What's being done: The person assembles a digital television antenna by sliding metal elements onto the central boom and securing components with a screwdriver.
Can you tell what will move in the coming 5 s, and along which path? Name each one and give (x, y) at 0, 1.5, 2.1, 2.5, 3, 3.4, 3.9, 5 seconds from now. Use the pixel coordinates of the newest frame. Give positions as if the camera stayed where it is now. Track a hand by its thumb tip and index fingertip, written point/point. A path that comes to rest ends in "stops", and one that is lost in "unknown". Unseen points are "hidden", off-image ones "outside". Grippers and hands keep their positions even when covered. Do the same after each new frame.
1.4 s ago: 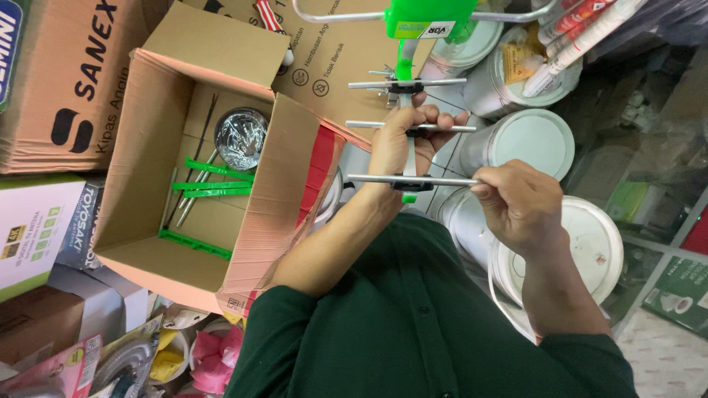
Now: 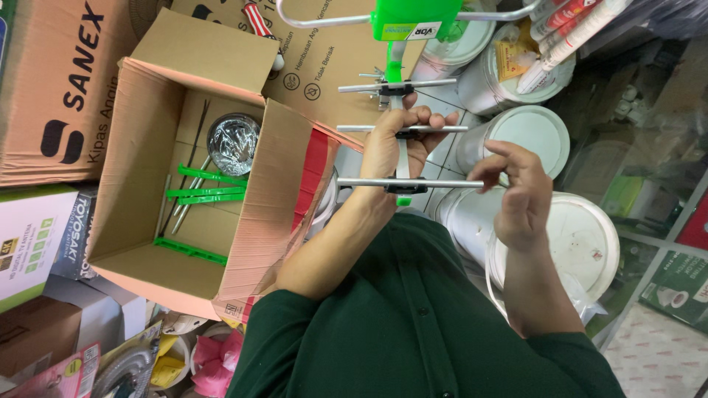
silver and green TV antenna: (405, 55) (464, 70) (458, 98) (452, 105) (430, 124) (435, 131) (430, 135) (420, 179)
left hand: (413, 113)/(413, 96) (465, 159)/(475, 162) (353, 172)/(382, 157) (413, 200)/(366, 146) (383, 183)/(383, 157) (381, 183)/(388, 168) (374, 194)/(382, 178) (355, 175)/(388, 165)
right hand: (516, 192)/(493, 147) (419, 116)/(421, 111) (423, 140)/(434, 134) (411, 161)/(430, 136) (379, 190)/(405, 169) (388, 212)/(427, 184) (395, 218)/(440, 191) (372, 238)/(391, 194)

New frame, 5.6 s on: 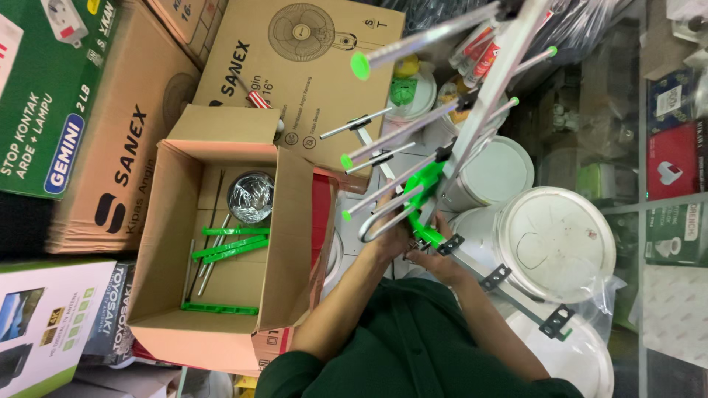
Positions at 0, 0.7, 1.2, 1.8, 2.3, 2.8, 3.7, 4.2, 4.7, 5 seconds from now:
silver and green TV antenna: (434, 182) (433, 206) (432, 219) (424, 206) (418, 194) (408, 179) (399, 195) (449, 148) (444, 161) (444, 161)
left hand: (388, 182)/(417, 184) (414, 231)/(442, 246) (426, 255)/(448, 257) (428, 240)/(444, 247) (412, 236)/(445, 242) (406, 245)/(422, 240) (407, 291)/(404, 278) (442, 196)/(409, 168) (432, 196)/(420, 181) (439, 199)/(430, 180)
right hand: (408, 257)/(422, 212) (432, 310)/(452, 253) (442, 323)/(450, 301) (444, 296)/(454, 257) (436, 278)/(449, 243) (435, 261)/(440, 232) (423, 280)/(416, 268) (446, 142)/(463, 128) (439, 163)/(429, 152) (444, 193)/(435, 174)

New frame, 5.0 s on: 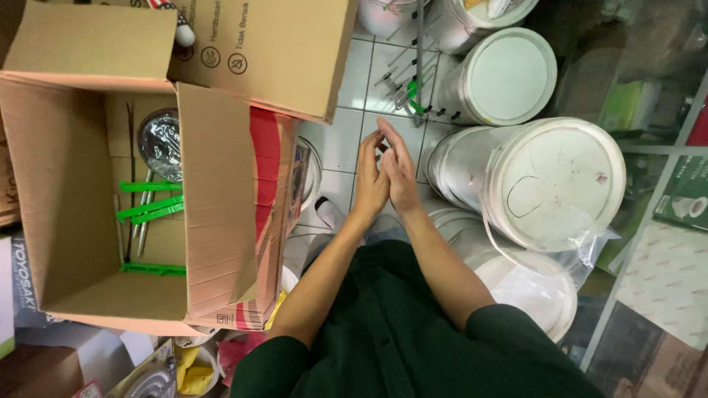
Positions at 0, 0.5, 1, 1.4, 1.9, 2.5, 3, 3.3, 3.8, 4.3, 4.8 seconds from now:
short aluminium rod: (145, 227) (145, 227) (145, 227) (145, 227) (145, 227) (138, 191) (39, 289) (162, 266) (414, 165) (452, 101) hidden
left hand: (387, 158)/(379, 132) (373, 201)/(372, 201) (260, 263)/(244, 249) (120, 306)/(94, 288) (17, 284)/(2, 264) (12, 277)/(4, 259) (38, 302)/outside (169, 286)/(102, 250) (422, 185)/(413, 138) (456, 107)/(454, 88) (440, 39)/(434, 31)
right hand: (390, 156)/(384, 126) (400, 178)/(387, 157) (275, 234)/(271, 226) (119, 287)/(94, 284) (141, 242)/(144, 236) (152, 232)/(150, 222) (56, 288)/(37, 270) (186, 272)/(179, 253) (411, 179)/(414, 169) (449, 113)/(449, 104) (445, 46)/(435, 48)

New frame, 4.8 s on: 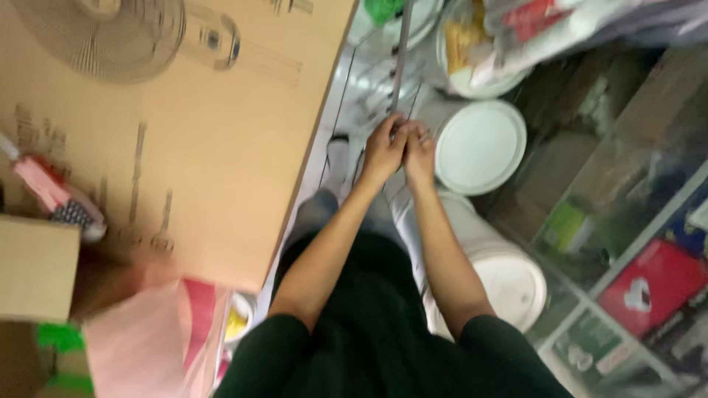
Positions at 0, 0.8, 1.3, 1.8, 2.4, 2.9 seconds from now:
silver and green TV antenna: (396, 77) (386, 104) (396, 103) (406, 107) (392, 125) (392, 116)
left hand: (403, 125)/(400, 110) (379, 113)/(371, 102) (384, 114)/(387, 112) (375, 156)/(375, 141) (405, 216)/(401, 187) (381, 275)/(374, 268)
right hand: (411, 127)/(401, 125) (393, 60)/(398, 61) (422, 95)/(428, 94) (415, 139)/(415, 138) (389, 237)/(400, 221) (407, 302)/(404, 290)

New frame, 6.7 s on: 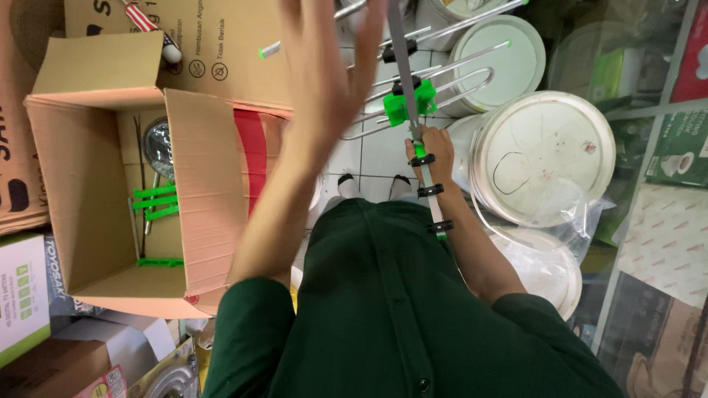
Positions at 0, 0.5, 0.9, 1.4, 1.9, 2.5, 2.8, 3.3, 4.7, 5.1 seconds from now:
silver and green TV antenna: (410, 103) (417, 87) (387, 110) (381, 118) (373, 122) (340, 113) (332, 112) (324, 120) (300, 127) (312, 124)
short aluminium rod: hidden hidden hidden hidden hidden (398, 172) (387, 180) (380, 185) (328, 160) (335, 154)
right hand: (408, 142)/(415, 126) (403, 140)/(408, 132) (397, 163)/(401, 147) (405, 179)/(404, 149) (397, 184)/(403, 170) (382, 195)/(377, 159) (371, 202)/(362, 165) (362, 203)/(354, 172) (333, 163)/(321, 155) (344, 155)/(335, 146)

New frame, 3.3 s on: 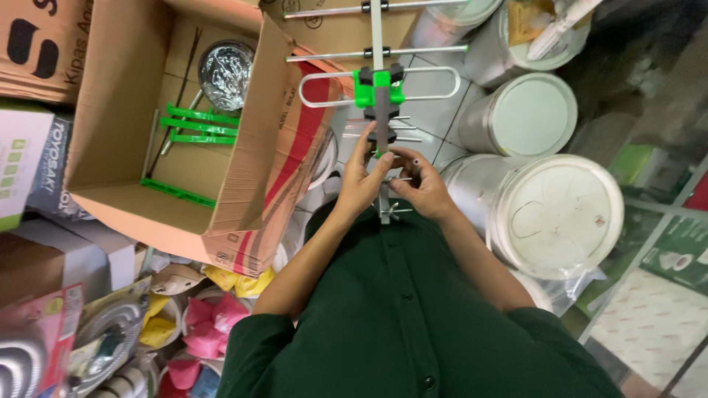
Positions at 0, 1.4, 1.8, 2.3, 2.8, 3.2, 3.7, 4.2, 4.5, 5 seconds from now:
silver and green TV antenna: (379, 87) (359, 86) (370, 87) (368, 82) stops
short aluminium rod: (415, 170) (380, 130) (390, 125) (392, 131) (391, 136) (389, 137) (390, 137) (391, 136) (390, 136) (388, 129)
left hand: (388, 156)/(375, 123) (359, 146)/(362, 132) (369, 148)/(372, 133) (384, 147)/(377, 119) (382, 146)/(374, 129) (381, 141)/(373, 127) (381, 140)/(376, 132) (380, 140)/(374, 131) (380, 141)/(375, 131) (366, 151)/(359, 124)
right hand: (392, 183)/(391, 150) (384, 134)/(375, 122) (399, 129)/(394, 117) (399, 136)/(397, 123) (400, 141)/(401, 133) (397, 143)/(397, 135) (403, 133)/(401, 137) (402, 145)/(400, 134) (402, 144)/(400, 135) (398, 130)/(393, 118)

